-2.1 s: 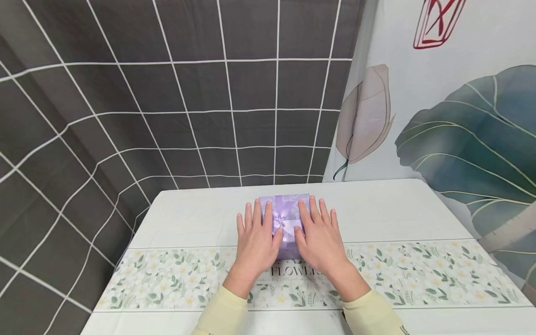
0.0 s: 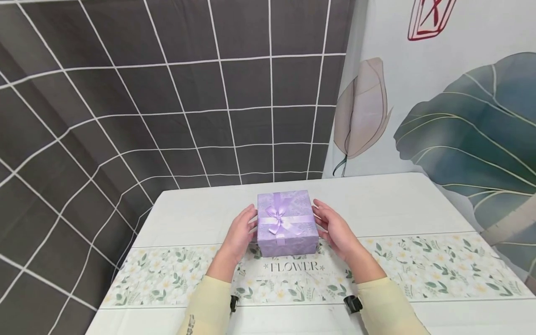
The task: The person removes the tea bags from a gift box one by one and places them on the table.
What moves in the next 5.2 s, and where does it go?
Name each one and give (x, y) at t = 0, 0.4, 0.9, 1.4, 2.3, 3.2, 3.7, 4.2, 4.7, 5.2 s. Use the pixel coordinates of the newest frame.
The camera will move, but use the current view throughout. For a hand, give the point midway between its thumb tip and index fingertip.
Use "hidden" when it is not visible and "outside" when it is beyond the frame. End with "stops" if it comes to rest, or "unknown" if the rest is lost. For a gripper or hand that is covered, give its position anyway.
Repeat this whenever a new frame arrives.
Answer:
purple gift box lid with ribbon bow: (286, 217) (286, 217) (286, 214) (286, 208) (248, 207) (206, 222) (204, 227) (204, 230) stops
left hand: (256, 208) (256, 208) (253, 204) (249, 198) (213, 197) (177, 210) (177, 216) (177, 219) (180, 221) (181, 223)
right hand: (322, 205) (320, 205) (322, 202) (325, 197) (288, 194) (236, 209) (230, 217) (229, 222) stops

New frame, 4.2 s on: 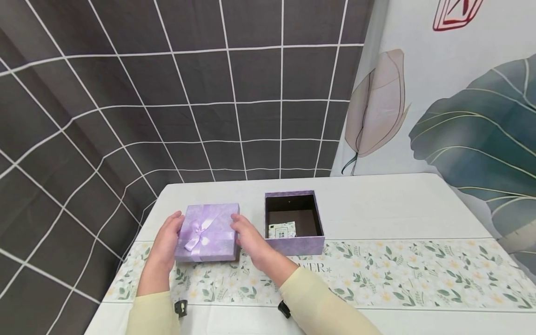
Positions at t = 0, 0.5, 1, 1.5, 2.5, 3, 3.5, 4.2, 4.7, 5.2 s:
purple gift box lid with ribbon bow: (209, 231) (210, 232) (210, 233) (210, 234) (212, 236) (215, 241) stops
left hand: (181, 216) (184, 218) (185, 219) (187, 221) (188, 222) (194, 208) (219, 198) (245, 204) (254, 209) (263, 219)
right hand: (234, 220) (234, 222) (235, 224) (236, 226) (236, 226) (240, 219) (276, 200) (295, 191) (290, 198) (289, 200)

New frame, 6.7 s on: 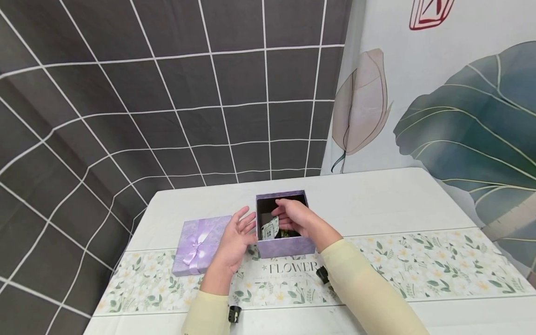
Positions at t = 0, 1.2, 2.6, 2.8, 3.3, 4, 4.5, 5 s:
white and black tea bag: (271, 230) (275, 216) (335, 212) (332, 216) stops
right hand: (277, 209) (288, 192) (350, 189) (347, 192) (343, 196) (343, 188) (320, 178) (283, 198)

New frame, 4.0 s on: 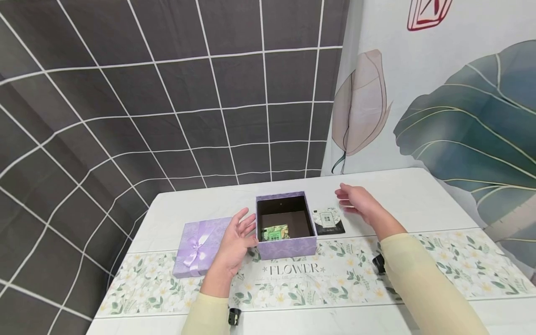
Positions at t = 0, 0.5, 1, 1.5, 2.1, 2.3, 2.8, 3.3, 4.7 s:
green and black tea bag: (276, 234) (276, 234) (276, 234) (276, 234) (274, 232) (273, 231) (271, 231) (271, 231) (337, 198)
right hand: (343, 189) (320, 179) (283, 200) (277, 207) (276, 205) (276, 207) (276, 212) (276, 211) (354, 175)

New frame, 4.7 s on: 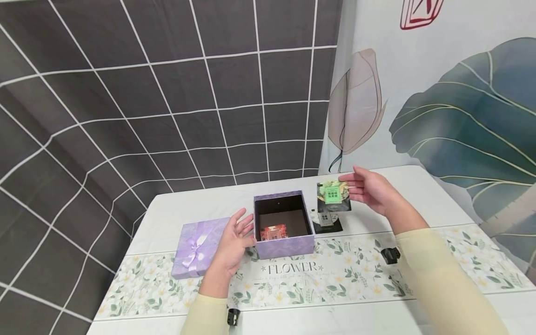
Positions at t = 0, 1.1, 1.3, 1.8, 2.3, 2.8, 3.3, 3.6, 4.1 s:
green and black tea bag: (333, 196) (363, 219) (364, 218) (356, 216) stops
right hand: (350, 173) (373, 194) (373, 195) (375, 195) (339, 180) (283, 197) (272, 211) stops

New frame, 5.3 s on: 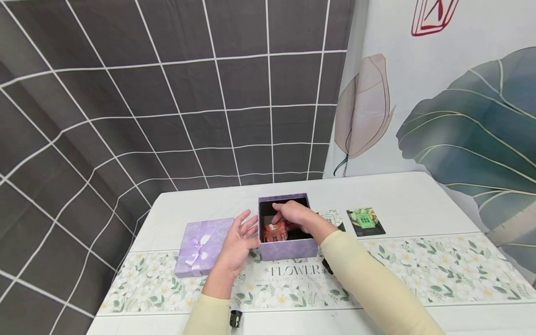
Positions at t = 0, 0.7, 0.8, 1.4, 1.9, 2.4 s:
red and black tea bag: (276, 233) (277, 227) (279, 223) (326, 216) (349, 249) (346, 261)
right hand: (276, 215) (281, 205) (284, 202) (338, 188) (352, 220) (347, 233)

